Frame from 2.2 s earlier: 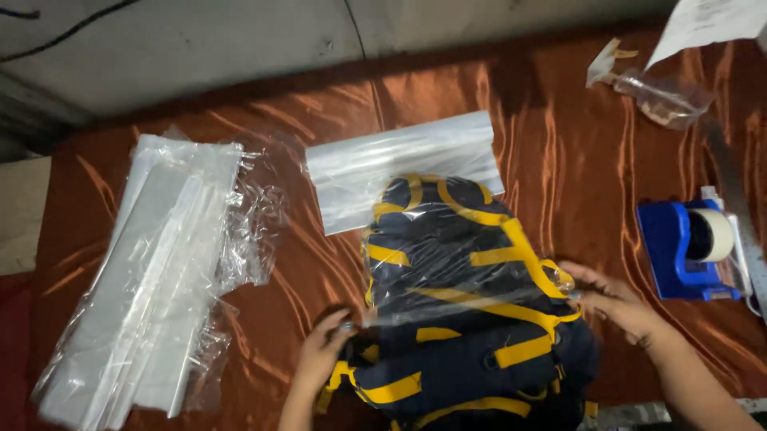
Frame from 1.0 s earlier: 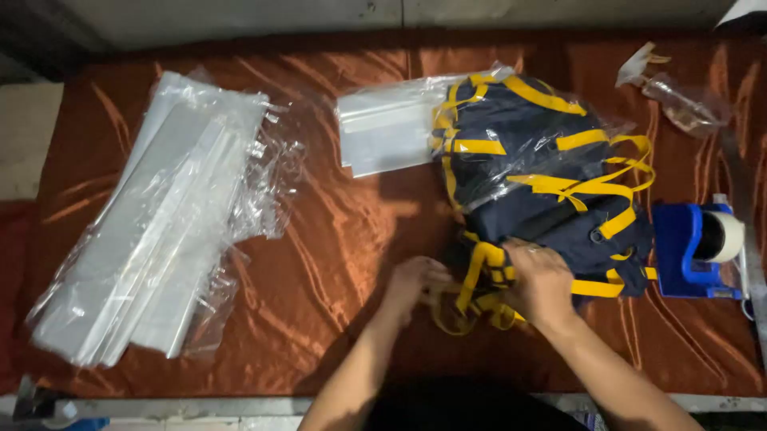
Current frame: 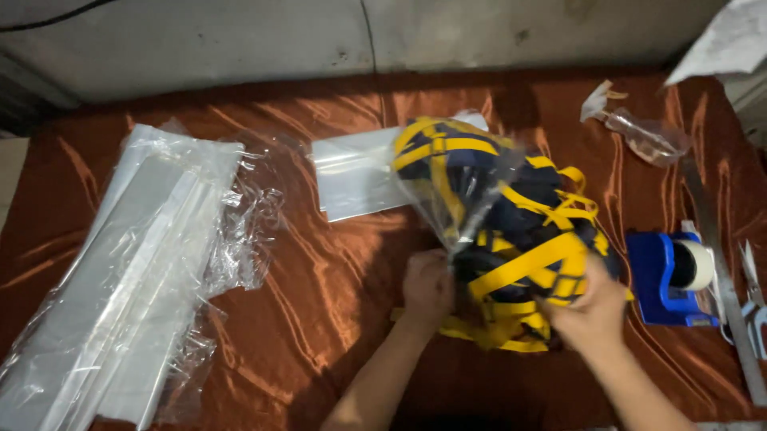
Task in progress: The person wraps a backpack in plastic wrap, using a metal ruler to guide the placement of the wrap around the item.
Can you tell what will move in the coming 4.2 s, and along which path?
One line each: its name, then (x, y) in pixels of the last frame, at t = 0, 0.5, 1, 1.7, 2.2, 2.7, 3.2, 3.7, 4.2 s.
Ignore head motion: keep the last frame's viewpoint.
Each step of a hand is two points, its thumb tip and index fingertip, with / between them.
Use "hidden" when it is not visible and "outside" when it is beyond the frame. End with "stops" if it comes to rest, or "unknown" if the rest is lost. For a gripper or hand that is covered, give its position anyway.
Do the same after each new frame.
navy backpack with yellow straps: (513, 233) (507, 229) (504, 230) (465, 226) (463, 224) (463, 226) (461, 235) (454, 255) (454, 255)
clear plastic bag: (455, 174) (470, 163) (467, 162) (388, 173) (384, 161) (397, 170) (422, 143) (470, 144) (490, 171)
left hand: (455, 273)/(454, 272) (430, 258)/(431, 233) (405, 264)/(410, 257) (367, 275)/(364, 279) (379, 275)/(380, 266) (400, 295)/(401, 284) (429, 213)/(408, 188) (408, 239)/(411, 225) (410, 224)/(394, 187)
right hand: (540, 288)/(557, 255) (508, 300)/(520, 267) (488, 287)/(508, 257) (404, 293)/(406, 266) (391, 273)/(394, 249) (463, 272)/(450, 231) (497, 207)/(491, 183) (473, 291)/(478, 214) (440, 288)/(429, 240)

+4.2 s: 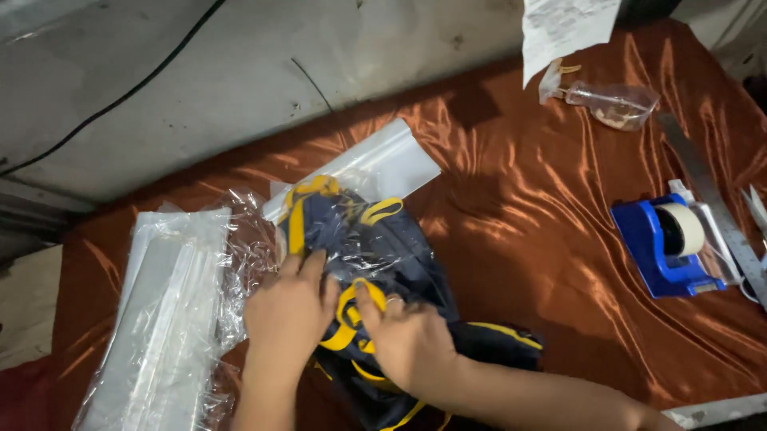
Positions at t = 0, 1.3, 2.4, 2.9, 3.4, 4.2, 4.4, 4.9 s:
navy backpack with yellow straps: (383, 299) (376, 305) (429, 329) (430, 340) (459, 335) (421, 324) (376, 320) (376, 350)
clear plastic bag: (354, 237) (360, 255) (416, 285) (416, 293) (413, 273) (387, 294) (382, 295) (420, 229)
small folded stack of plastic sheets: (366, 174) (366, 174) (366, 174) (366, 174) (366, 174) (367, 205) (362, 123) (411, 191)
left hand: (336, 279)/(314, 248) (415, 312)/(419, 287) (321, 360)/(335, 342) (287, 386)/(298, 380) (389, 387)/(408, 382) (318, 225)/(298, 204) (369, 161)/(347, 119) (507, 210)/(514, 179)
right hand: (386, 330)/(368, 285) (400, 274)/(391, 273) (506, 295)/(490, 301) (578, 281)/(583, 266) (467, 266)/(467, 237) (441, 288)/(434, 259) (422, 282)/(415, 265) (531, 299)/(503, 308)

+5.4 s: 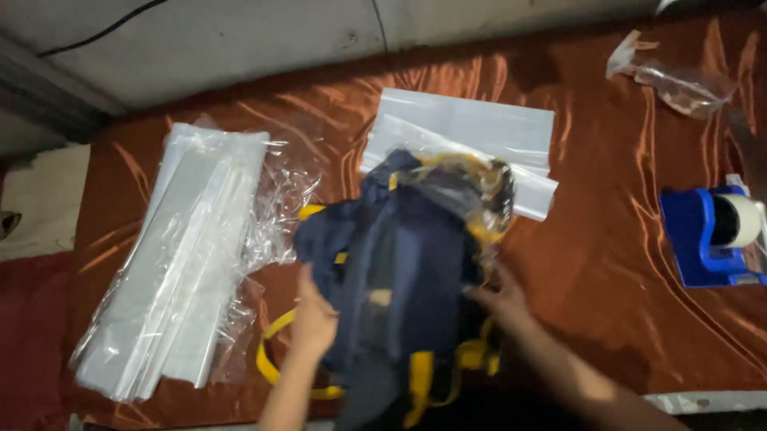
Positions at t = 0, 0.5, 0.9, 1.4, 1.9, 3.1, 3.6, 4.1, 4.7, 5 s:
navy backpack with yellow straps: (401, 275) (495, 248) (486, 245) (502, 243) (490, 247) (508, 234) (519, 234) (495, 244) (463, 250) (470, 259)
clear plastic bag: (461, 192) (461, 192) (461, 192) (461, 192) (461, 192) (461, 192) (501, 140) (471, 168) (440, 176) (450, 177)
left hand: (333, 306)/(303, 262) (473, 277)/(475, 245) (484, 283)/(486, 246) (512, 281)/(521, 248) (416, 274)/(406, 260) (494, 313)/(488, 274) (413, 183)/(398, 164) (418, 273)/(419, 277) (402, 276)/(399, 272) (431, 225)/(423, 200)
right hand: (473, 287)/(481, 261) (557, 218)/(555, 207) (475, 279)/(513, 219) (500, 248)/(502, 205) (455, 272)/(480, 221) (448, 265)/(485, 210) (480, 255)/(468, 216) (483, 257)/(461, 219) (444, 276)/(446, 222) (527, 185)/(527, 163)

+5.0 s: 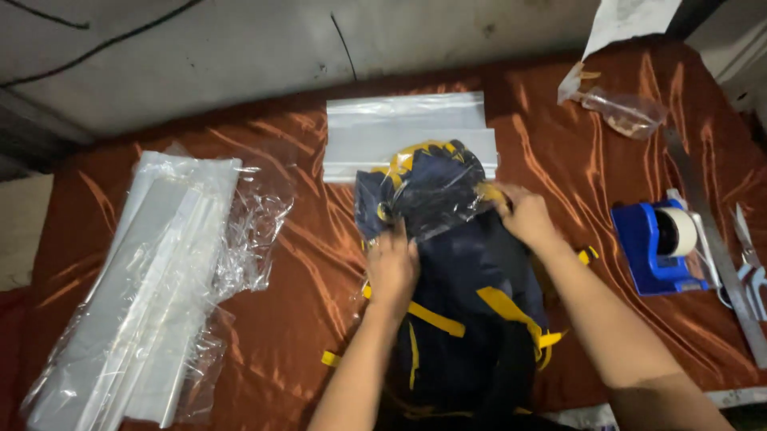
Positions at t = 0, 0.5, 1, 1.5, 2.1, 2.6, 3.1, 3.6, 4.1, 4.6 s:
navy backpack with yellow straps: (449, 275) (457, 296) (459, 295) (465, 321) (463, 298) (440, 244) (433, 239) (432, 236) (431, 237) (440, 223)
clear plastic bag: (425, 198) (444, 237) (450, 228) (457, 269) (459, 243) (416, 195) stops
left hand: (411, 244)/(402, 221) (398, 310)/(409, 295) (372, 237)/(353, 236) (410, 311)/(411, 297) (400, 303)/(386, 287) (369, 295)/(372, 286) (378, 319)/(384, 313) (390, 340)/(392, 339) (385, 337)/(391, 339) (410, 341)/(412, 337)
right hand: (496, 203)/(495, 183) (532, 293)/(522, 276) (519, 207)/(515, 210) (527, 325)/(517, 318) (518, 304)/(528, 279) (499, 282)/(516, 241) (423, 275)/(427, 237) (421, 387)/(415, 355) (415, 346)/(406, 315) (409, 292)/(403, 274)

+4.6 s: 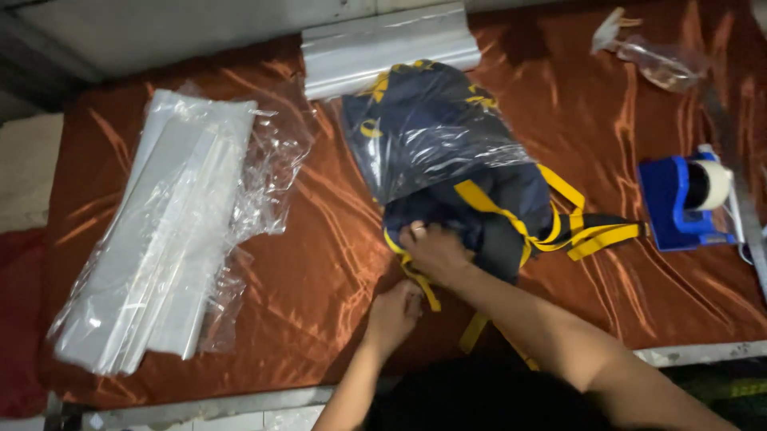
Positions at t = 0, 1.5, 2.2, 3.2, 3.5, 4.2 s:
navy backpack with yellow straps: (449, 180) (436, 206) (449, 190) (447, 174) (452, 205) (433, 195)
clear plastic bag: (429, 132) (433, 141) (440, 148) (430, 140) (436, 171) (414, 167)
left hand: (416, 297)/(418, 293) (506, 199)/(506, 192) (369, 247)/(358, 228) (405, 237)/(392, 230) (410, 286)/(414, 275) (411, 317)/(412, 312)
right hand: (416, 250)/(410, 232) (495, 222)/(505, 205) (595, 247)/(582, 224) (461, 246)/(450, 225) (459, 285)/(437, 249) (408, 249)/(388, 233)

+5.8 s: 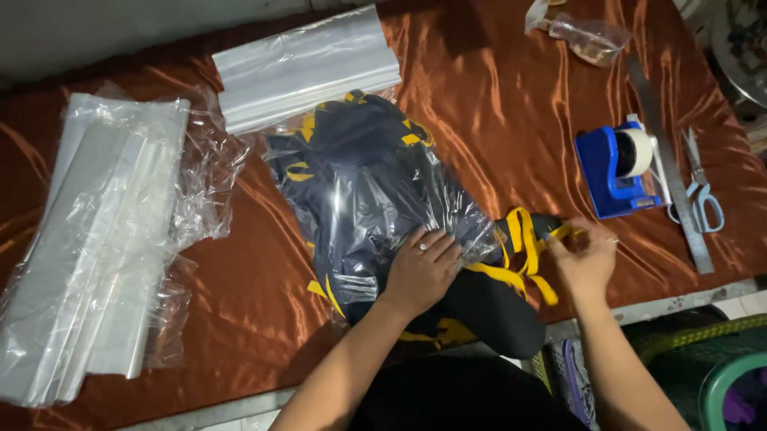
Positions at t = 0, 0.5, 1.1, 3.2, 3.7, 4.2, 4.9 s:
navy backpack with yellow straps: (383, 215) (384, 212) (386, 212) (370, 111) (345, 96) (366, 252) (413, 220)
clear plastic bag: (374, 198) (377, 199) (386, 210) outside outside (433, 164) (448, 183)
left hand: (455, 262)/(458, 246) (467, 264)/(468, 258) (515, 309)/(509, 301) (41, 192)/(82, 251) outside (124, 279)/(178, 313) (198, 355)/(240, 372)
right hand: (551, 240)/(569, 226) (508, 309)/(515, 302) (447, 315)/(435, 299) unknown

